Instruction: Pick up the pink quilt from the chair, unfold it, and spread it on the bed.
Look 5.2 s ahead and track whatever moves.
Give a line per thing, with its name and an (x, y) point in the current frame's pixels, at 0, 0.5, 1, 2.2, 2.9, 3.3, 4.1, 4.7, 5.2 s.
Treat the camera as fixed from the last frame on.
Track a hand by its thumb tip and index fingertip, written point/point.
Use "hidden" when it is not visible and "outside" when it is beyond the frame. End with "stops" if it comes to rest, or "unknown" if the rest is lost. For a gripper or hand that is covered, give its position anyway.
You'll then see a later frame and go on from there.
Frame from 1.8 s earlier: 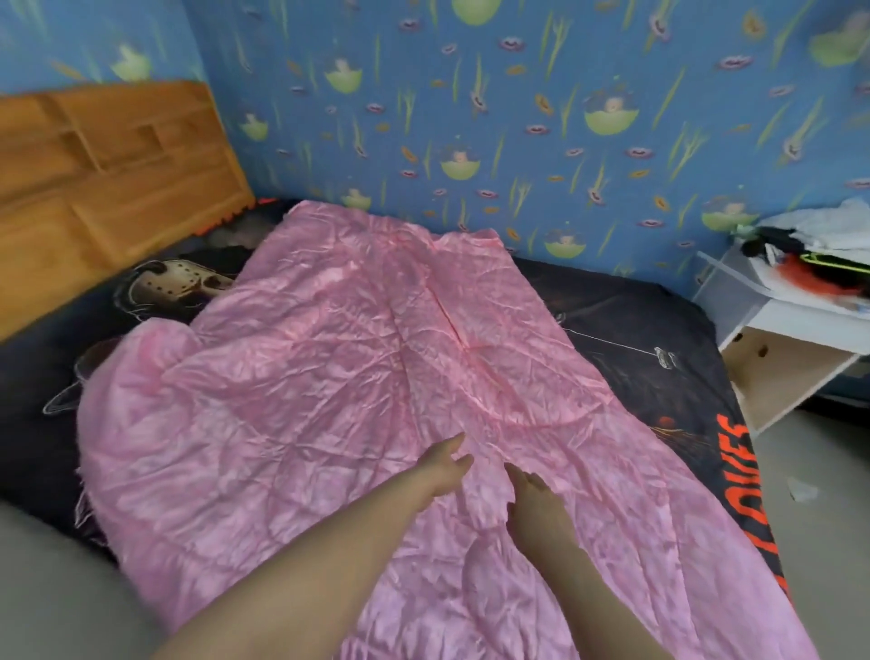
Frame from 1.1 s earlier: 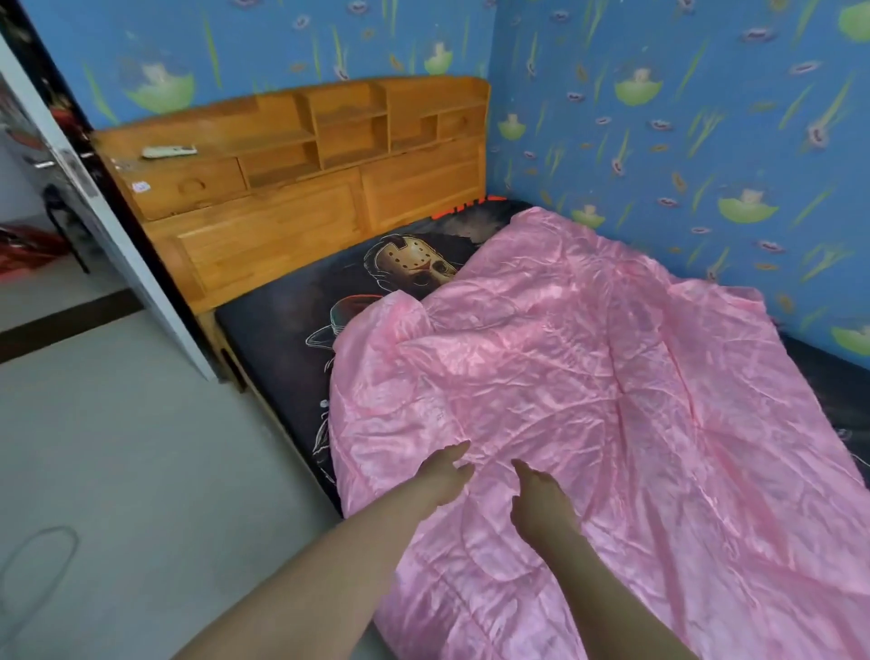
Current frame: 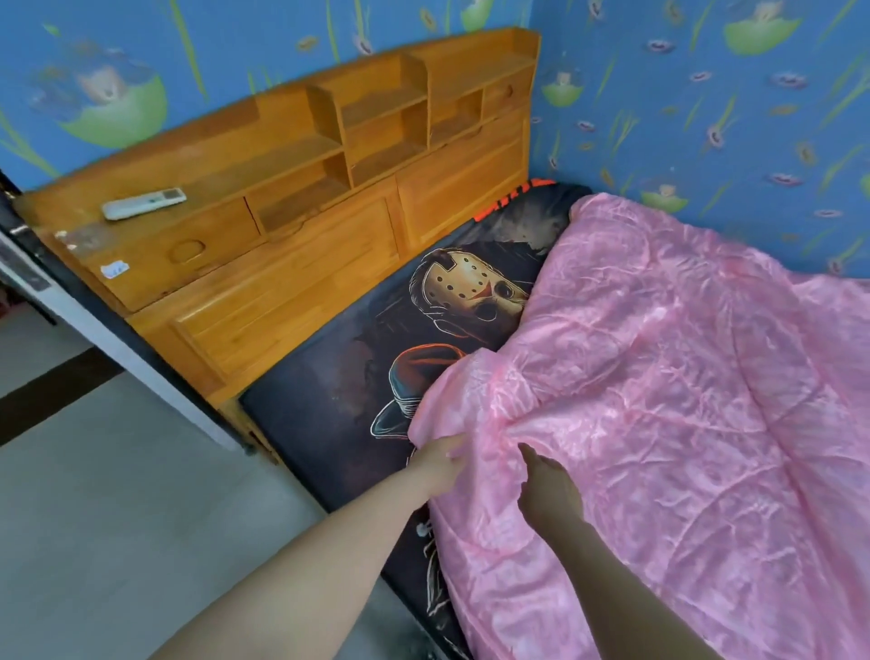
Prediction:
pink satin quilt: (687, 435) (611, 351) (578, 346) (490, 230) (487, 247) (448, 244) (431, 301) (637, 426) (637, 426)
left hand: (460, 452)/(463, 428) (434, 378)/(435, 366) (448, 372)/(447, 370) (388, 245)/(384, 238) (365, 264)/(373, 270) (355, 221)/(365, 231) (272, 294)/(272, 299) (269, 308)/(293, 285) (364, 289)/(388, 270)
right hand: (530, 485)/(524, 436) (497, 387)/(484, 356) (482, 351)/(474, 338) (447, 214)/(471, 205) (410, 253)/(418, 229) (370, 242)/(358, 246) (298, 329)/(300, 322) (299, 325)/(308, 295) (400, 313)/(405, 278)

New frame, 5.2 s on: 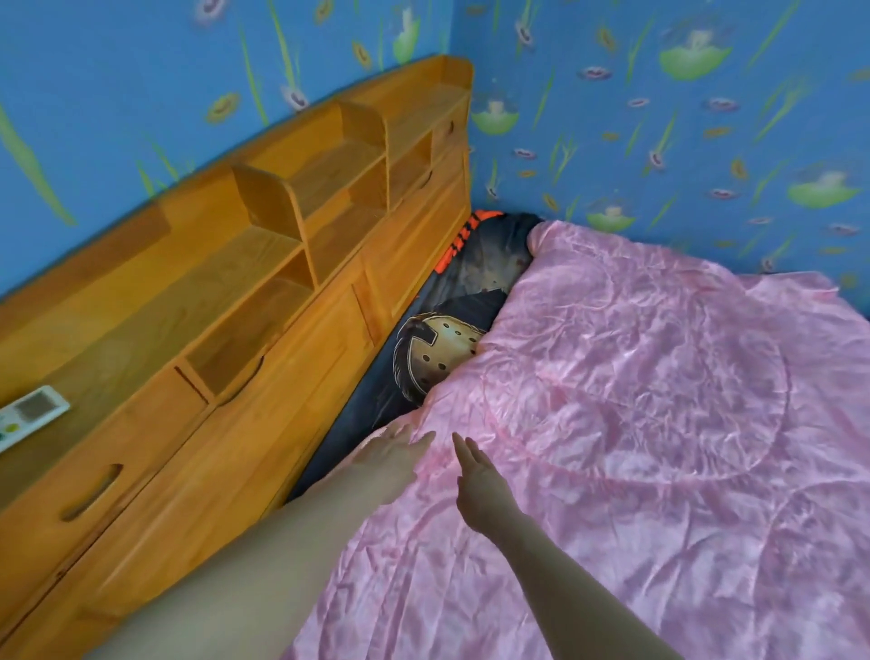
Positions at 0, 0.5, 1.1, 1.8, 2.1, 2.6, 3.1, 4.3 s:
pink satin quilt: (652, 449) (652, 449) (590, 367) (585, 353) (547, 321) (559, 341) (562, 340) (588, 295)
left hand: (411, 461)/(431, 419) (463, 383)/(470, 361) (479, 386)/(474, 375) (496, 358)/(493, 355) (416, 303)/(419, 289) (495, 353)/(494, 323) (492, 357)/(490, 318) (499, 334)/(495, 300)
right hand: (468, 480)/(457, 425) (504, 396)/(491, 355) (484, 379)/(476, 367) (497, 342)/(499, 353) (447, 310)/(446, 302) (502, 338)/(523, 318) (496, 341)/(530, 330) (537, 286)/(553, 269)

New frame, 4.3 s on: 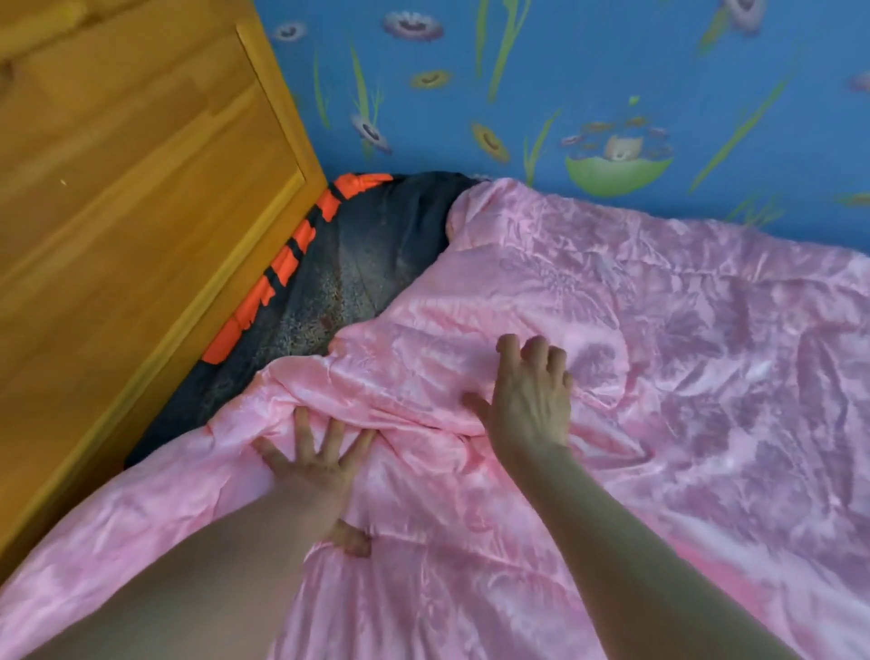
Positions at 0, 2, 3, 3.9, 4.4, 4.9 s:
pink satin quilt: (612, 422) (603, 319) (618, 267) (480, 228) (453, 270) (461, 242)
left hand: (370, 551)/(366, 424) (441, 331)/(439, 328) (471, 278)/(462, 287) (420, 181)/(417, 139) (428, 215)/(416, 180) (433, 172)/(423, 182)
right hand: (464, 392)/(504, 337) (448, 368)/(487, 312) (540, 218)/(537, 227) (446, 161)/(445, 127) (440, 205)/(462, 188) (463, 185)/(477, 205)

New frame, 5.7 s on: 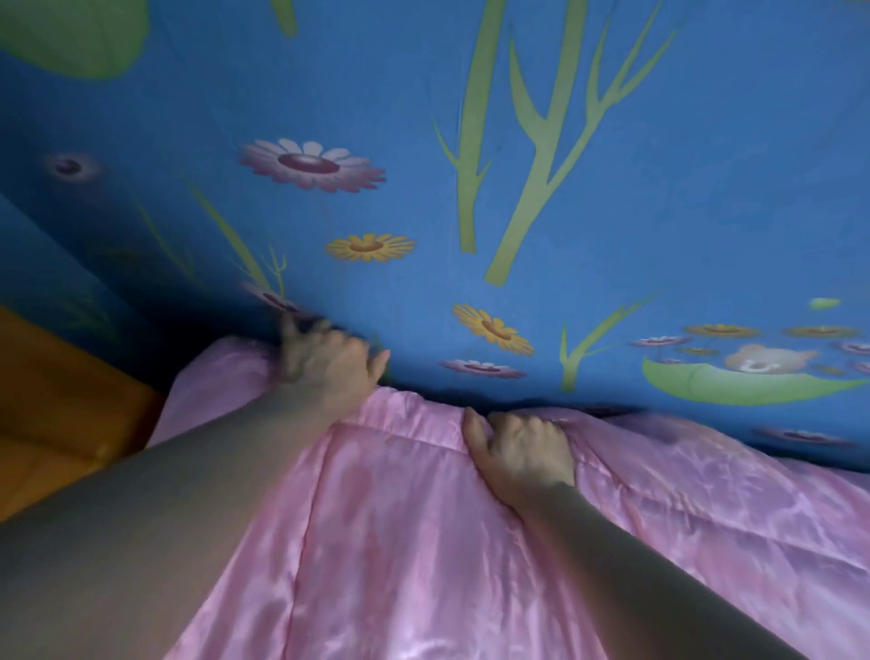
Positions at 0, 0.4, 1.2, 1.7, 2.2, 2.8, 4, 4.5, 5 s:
pink satin quilt: (435, 531) (444, 532) (414, 519) (454, 543) (523, 548) (545, 541) (495, 509) outside outside
left hand: (382, 358)/(345, 358) (403, 363)/(399, 375) (293, 326)/(306, 328) (468, 419)/(467, 399) (473, 438)/(459, 442) (472, 437)/(464, 427) (436, 483)/(451, 431) outside unknown
right hand: (469, 413)/(494, 435) (471, 415)/(495, 434) (475, 417)/(486, 438) (473, 418)/(483, 421) (650, 418)/(639, 404) (758, 410)/(746, 386) (471, 457)/(480, 418) outside/(375, 647) unknown

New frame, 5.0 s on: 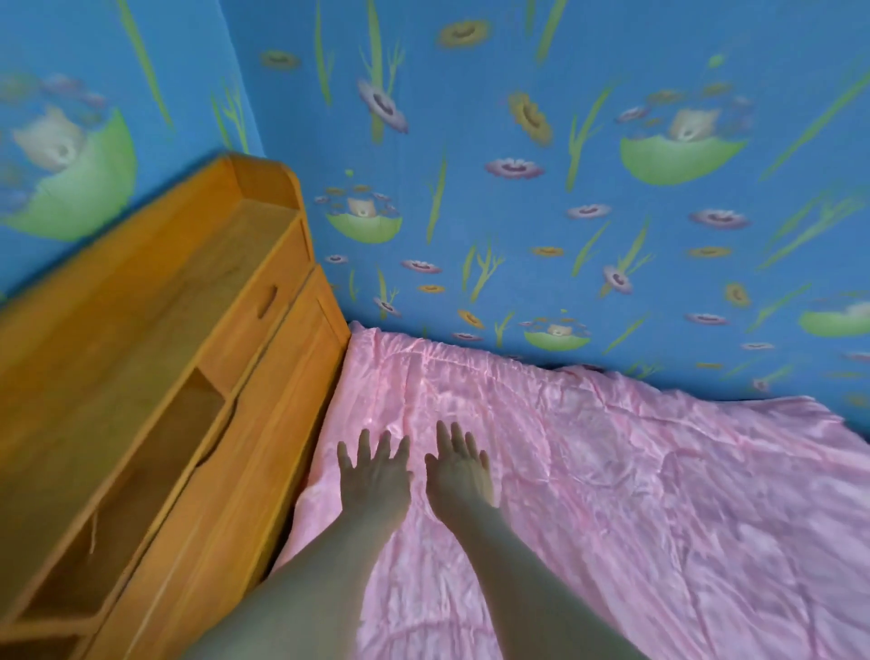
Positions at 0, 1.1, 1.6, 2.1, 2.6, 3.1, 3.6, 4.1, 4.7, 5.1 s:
left hand: (409, 463)/(405, 426) outside outside outside outside unknown
right hand: (433, 451)/(443, 417) outside outside outside outside outside outside outside unknown

